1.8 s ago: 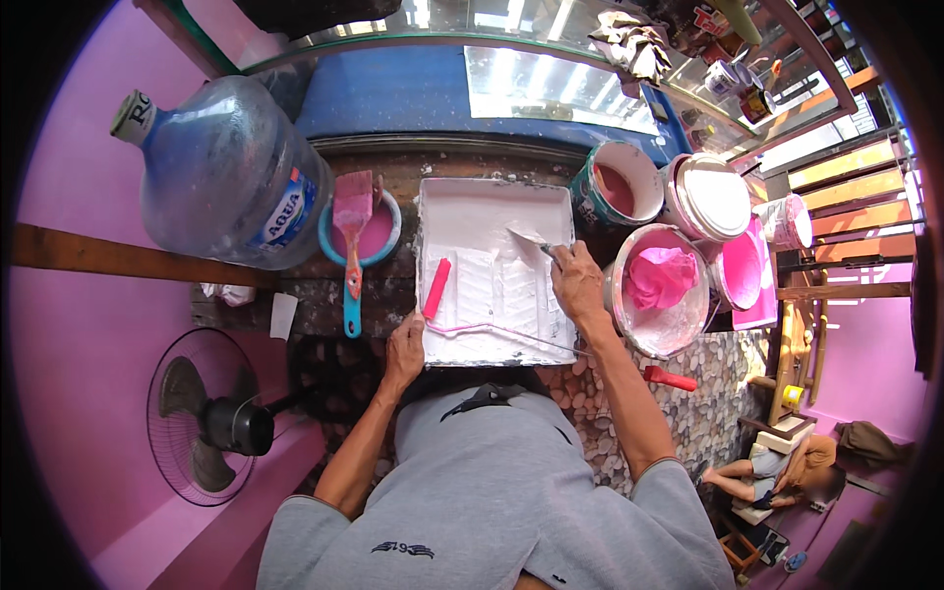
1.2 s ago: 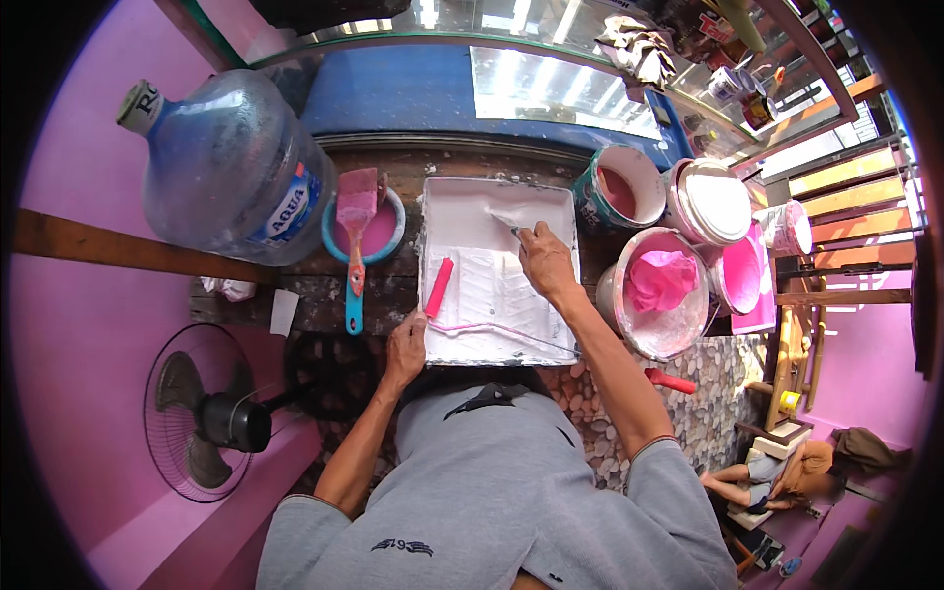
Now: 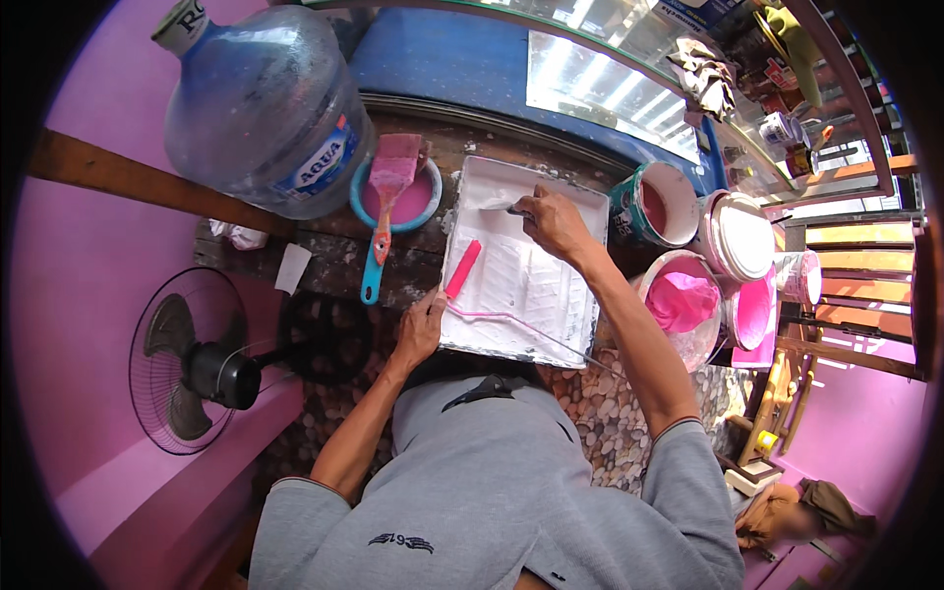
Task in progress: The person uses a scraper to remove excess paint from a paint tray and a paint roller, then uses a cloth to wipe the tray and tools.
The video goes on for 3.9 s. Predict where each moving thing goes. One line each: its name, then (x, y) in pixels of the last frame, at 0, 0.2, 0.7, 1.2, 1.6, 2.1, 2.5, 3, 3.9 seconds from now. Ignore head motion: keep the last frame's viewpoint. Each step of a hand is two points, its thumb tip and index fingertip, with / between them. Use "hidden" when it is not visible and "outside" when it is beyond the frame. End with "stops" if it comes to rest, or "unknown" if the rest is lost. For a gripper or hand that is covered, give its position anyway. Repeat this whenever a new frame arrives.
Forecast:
metal paint scraper: (510, 209) (544, 226) (574, 266) (585, 286) (554, 264) (556, 256) (545, 248) (534, 247) (522, 240)
left hand: (441, 294)/(443, 286) (440, 295)/(442, 286) (438, 293)/(442, 289) (433, 289)/(438, 292) (428, 288)/(431, 298) (423, 287)/(426, 296) (425, 290)/(427, 293) (430, 289)/(432, 295) (429, 290)/(435, 293)
right hand: (529, 220)/(519, 209) (564, 240)/(554, 228) (579, 292)/(583, 279) (586, 297)/(591, 292) (559, 278)/(558, 277) (562, 266)/(562, 264) (553, 263)/(548, 261) (539, 257)/(538, 257) (527, 252)/(526, 252)

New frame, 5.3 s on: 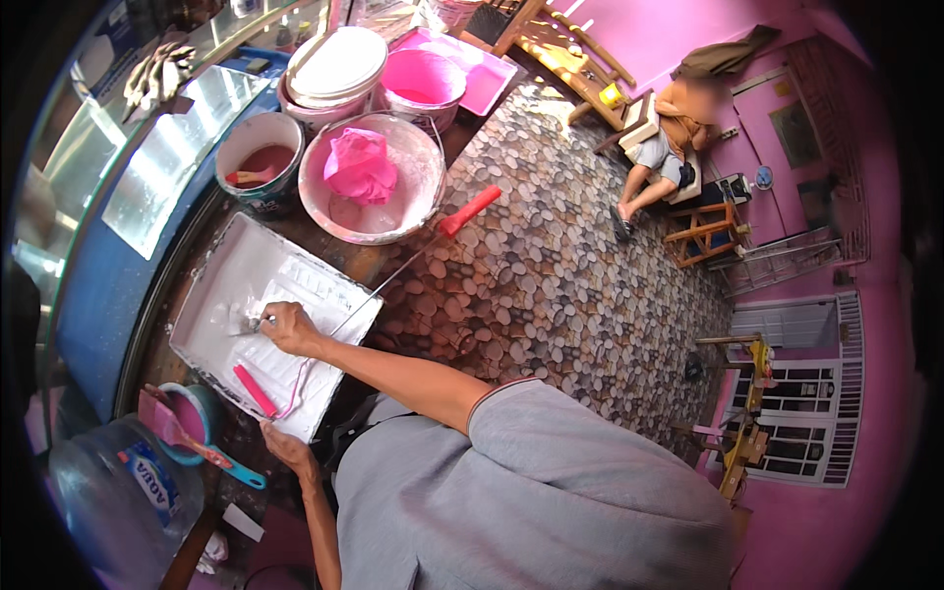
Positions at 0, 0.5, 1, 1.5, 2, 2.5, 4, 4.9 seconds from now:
metal paint scraper: (251, 323) (252, 320) (279, 288) (293, 267) (297, 269) (298, 289) (293, 280) (235, 329)
left hand: (265, 424)/(263, 417) (264, 424)/(261, 415) (273, 426)/(276, 417) (272, 421)/(283, 416) (270, 423)/(281, 417) (270, 423)/(283, 418) (270, 422)/(281, 416) (272, 419)/(277, 408)
right hand: (263, 321)/(266, 320) (265, 320)/(268, 318) (286, 291)/(290, 286) (302, 272)/(304, 267) (307, 274)/(310, 269) (314, 289)/(317, 285) (306, 279)/(309, 277) (248, 322)/(253, 324)

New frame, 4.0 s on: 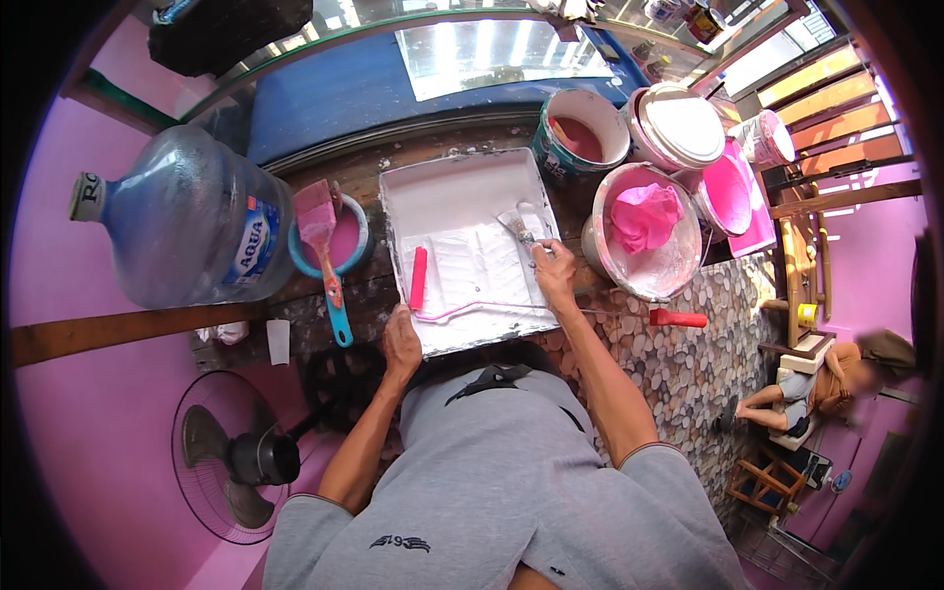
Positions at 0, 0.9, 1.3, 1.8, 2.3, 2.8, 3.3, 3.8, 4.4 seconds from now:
metal paint scraper: (525, 236) (448, 221) (469, 209) (475, 217) (517, 183) (496, 192) (474, 192) (451, 201) (451, 217)
right hand: (536, 246)/(537, 246) (465, 228)/(464, 233) (487, 219)/(486, 208) (501, 222)/(487, 218) (532, 198)/(529, 184) (510, 206)/(507, 194) (489, 202)/(483, 194) (468, 207)/(462, 202) (471, 221)/(463, 217)

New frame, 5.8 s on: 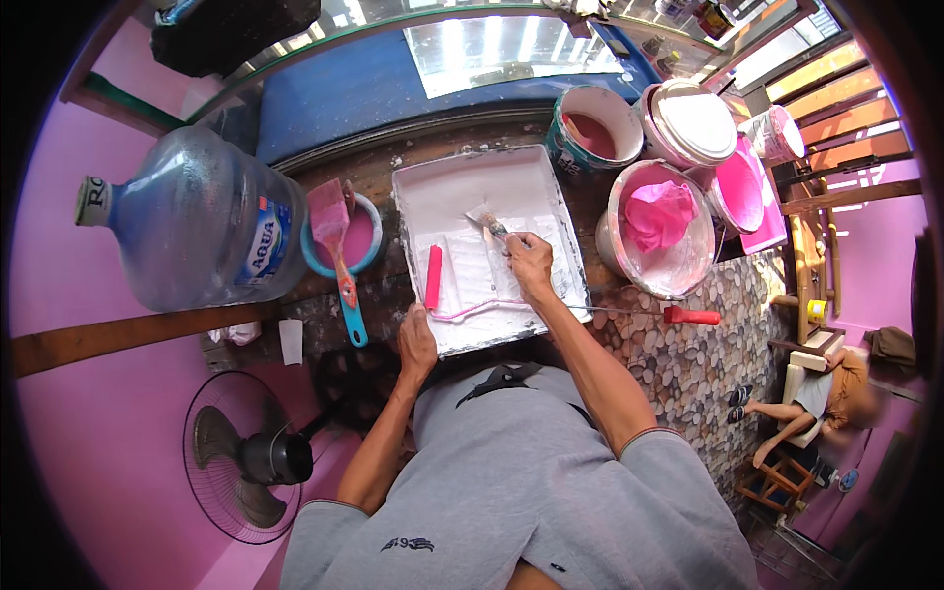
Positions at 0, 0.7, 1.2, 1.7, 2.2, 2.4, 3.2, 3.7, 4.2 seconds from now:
metal paint scraper: (497, 230) (491, 203) (459, 210) (451, 204) (508, 221) (541, 198) (483, 230) (477, 227) (517, 235)
right hand: (507, 236)/(506, 239) (503, 225)/(507, 214) (477, 219)/(470, 215) (470, 213)/(460, 206) (530, 232)/(523, 221) (557, 217)/(557, 204) (503, 236)/(501, 239) (494, 231)/(495, 231) (537, 243)/(537, 245)

